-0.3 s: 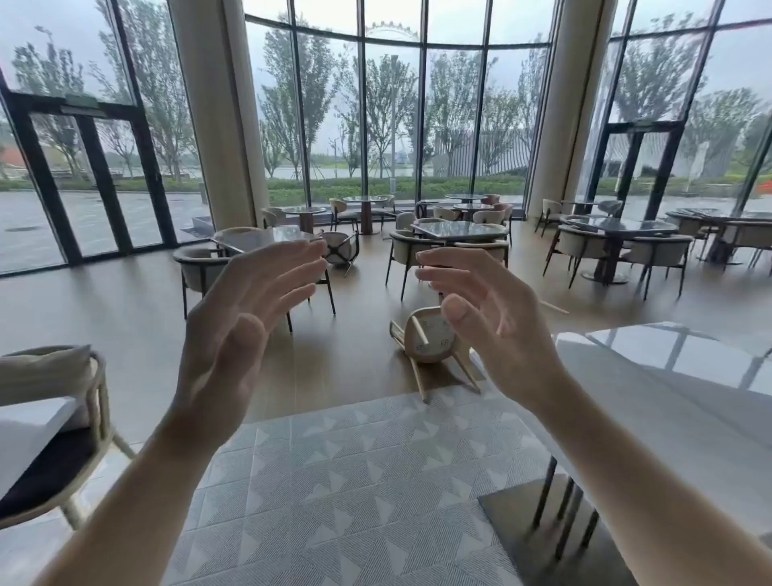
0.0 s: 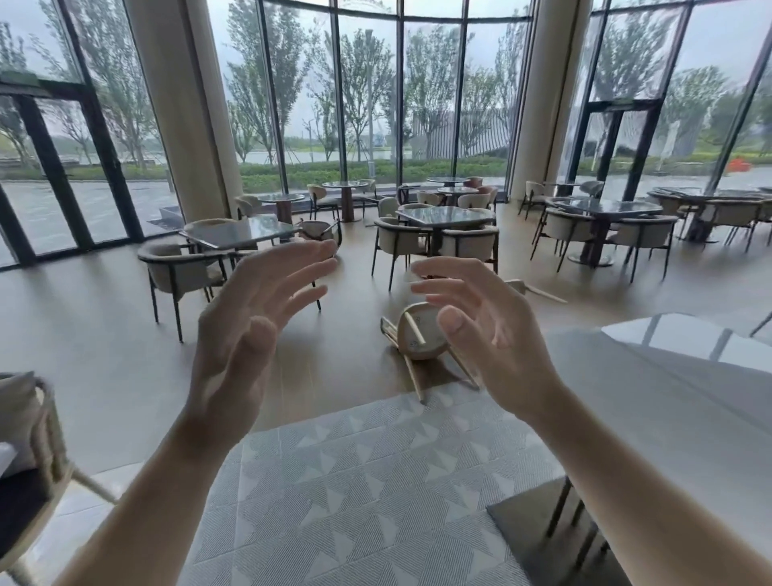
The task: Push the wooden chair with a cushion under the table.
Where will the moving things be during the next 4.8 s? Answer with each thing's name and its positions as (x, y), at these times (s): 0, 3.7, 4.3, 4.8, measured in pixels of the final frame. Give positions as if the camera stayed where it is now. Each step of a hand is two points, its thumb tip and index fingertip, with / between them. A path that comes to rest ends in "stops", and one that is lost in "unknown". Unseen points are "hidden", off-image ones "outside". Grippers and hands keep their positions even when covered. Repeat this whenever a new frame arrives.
left hand: (263, 289)/(309, 241) (377, 169)/(385, 170) (403, 181)/(408, 184) (426, 231)/(426, 237)
right hand: (437, 292)/(420, 261) (378, 174)/(386, 172) (395, 186)/(399, 186) (415, 233)/(417, 235)

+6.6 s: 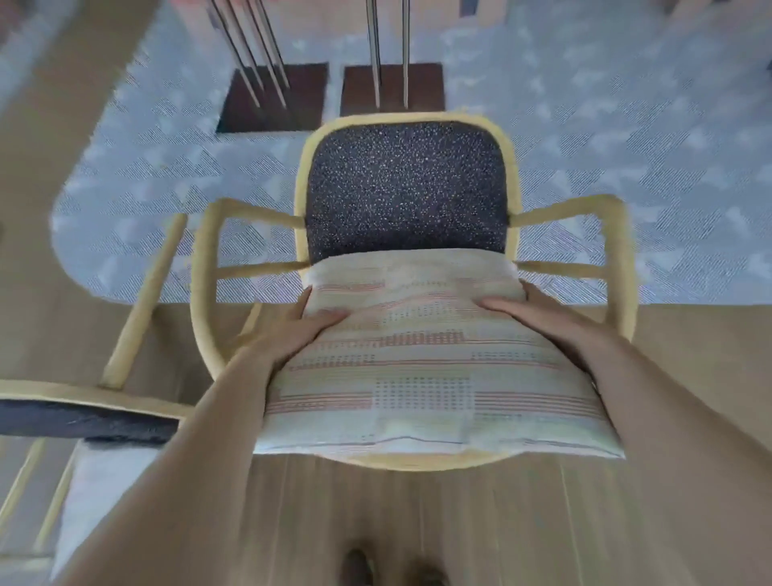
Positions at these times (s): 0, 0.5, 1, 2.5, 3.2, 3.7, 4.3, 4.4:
wooden chair with striped cushion: (410, 266) (410, 161) (413, 148) (398, 52) outside outside outside (382, 2)
left hand: (352, 300)/(318, 277) (358, 144)/(347, 142) (362, 120)/(354, 115) (378, 95)/(370, 100) (384, 18)/(380, 24) (374, 41)/(372, 40) (366, 48)/(366, 50) (359, 50)/(358, 52)
right hand: (469, 304)/(484, 290) (474, 139)/(474, 155) (461, 120)/(473, 139) (420, 96)/(420, 93) (424, 22)/(426, 26) (415, 27)/(412, 31) (408, 40)/(401, 40) (402, 43)/(395, 45)

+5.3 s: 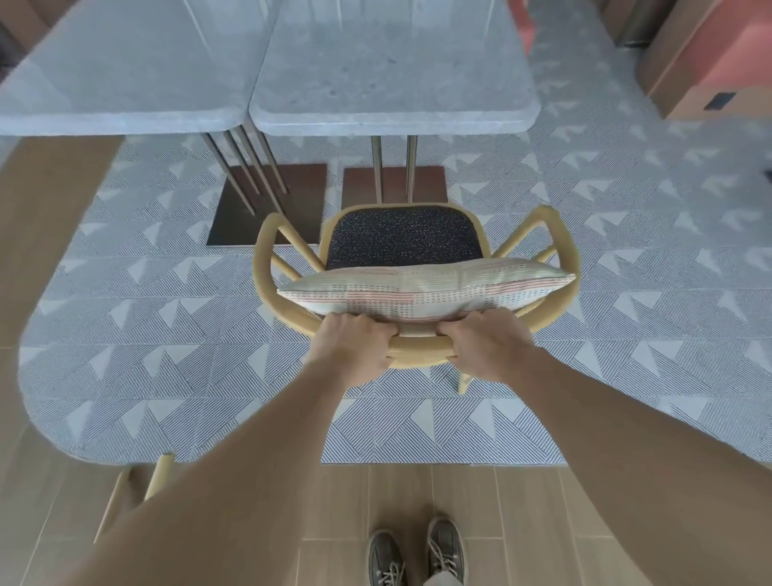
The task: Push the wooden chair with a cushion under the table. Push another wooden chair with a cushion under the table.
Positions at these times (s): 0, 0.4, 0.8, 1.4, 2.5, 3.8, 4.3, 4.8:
wooden chair with striped cushion: (139, 493) (139, 493) (139, 493) (139, 493) (139, 493) (215, 580) outside (124, 496)
left hand: (392, 346)/(388, 334) (407, 318)/(391, 333) unknown
right hand: (446, 342)/(438, 336) (409, 350)/(423, 320) unknown

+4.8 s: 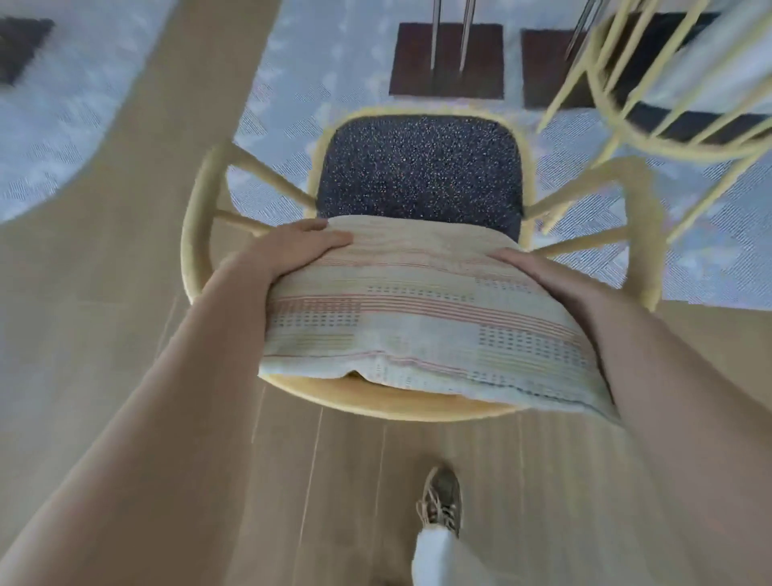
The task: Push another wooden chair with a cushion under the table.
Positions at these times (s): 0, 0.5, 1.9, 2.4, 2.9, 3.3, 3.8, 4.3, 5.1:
wooden chair with striped cushion: (422, 248) (429, 180) (430, 90) outside outside outside outside outside outside
left hand: (349, 228)/(329, 216) (376, 94)/(374, 85) (400, 137)/(398, 135) (441, 3)/(437, 9) outside outside (429, 2)/(430, 10) (458, 9)/(458, 16) (440, 11)/(438, 19)
right hand: (492, 253)/(478, 274) (478, 131)/(491, 164) (448, 137)/(463, 138) (478, 11)/(493, 9) outside outside outside/(482, 11) (502, 17)/(510, 23) (483, 8)/(493, 18)

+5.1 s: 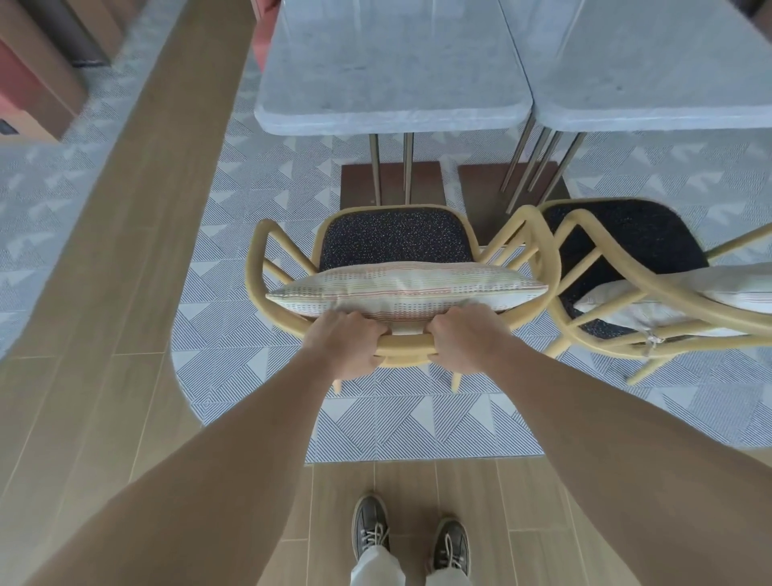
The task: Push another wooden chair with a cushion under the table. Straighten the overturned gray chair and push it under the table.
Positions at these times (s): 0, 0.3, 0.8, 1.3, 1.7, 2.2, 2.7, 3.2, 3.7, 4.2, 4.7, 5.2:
wooden chair with striped cushion: (402, 282) (409, 285) (422, 289) (422, 289) (422, 289) hidden hidden hidden hidden hidden hidden hidden
left hand: (382, 348)/(381, 340) (387, 351)/(390, 344) (335, 213)/(362, 215) unknown
right hand: (427, 345)/(437, 342) (436, 350)/(446, 344) (448, 248)/(449, 215) unknown

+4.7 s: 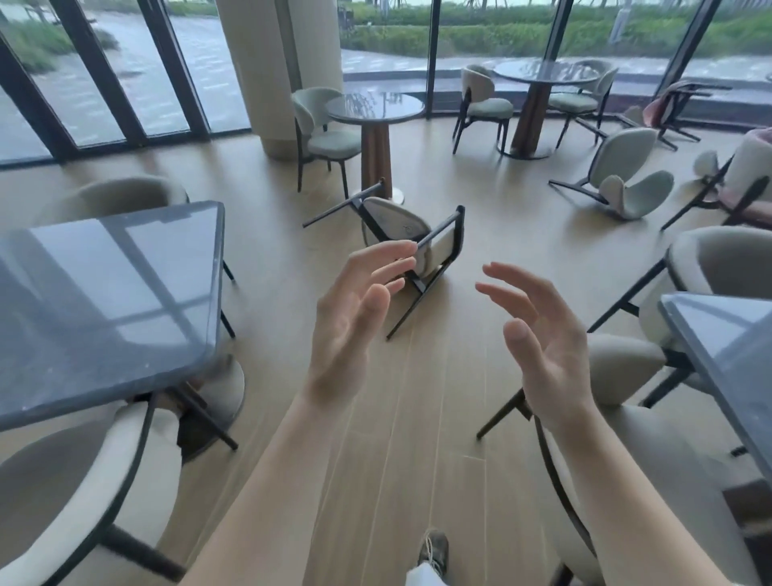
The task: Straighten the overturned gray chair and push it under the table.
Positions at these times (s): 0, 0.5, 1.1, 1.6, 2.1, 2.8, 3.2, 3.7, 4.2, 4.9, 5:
left hand: (384, 265)/(405, 237) (403, 117)/(411, 116) (453, 63)/(461, 67) (532, 42)/(533, 44) (535, 42)/(530, 47) (528, 31)/(517, 34) (518, 36)/(500, 43) (499, 39)/(483, 47) (485, 50)/(474, 60) (447, 169)/(440, 181) (443, 188)/(437, 200)
right hand: (517, 303)/(499, 262) (472, 136)/(466, 133) (485, 86)/(492, 85) (566, 57)/(566, 58) (561, 47)/(556, 49) (543, 35)/(531, 36) (520, 35)/(503, 38) (493, 37)/(475, 44) (464, 50)/(450, 60) (425, 167)/(416, 174) (421, 187)/(413, 193)

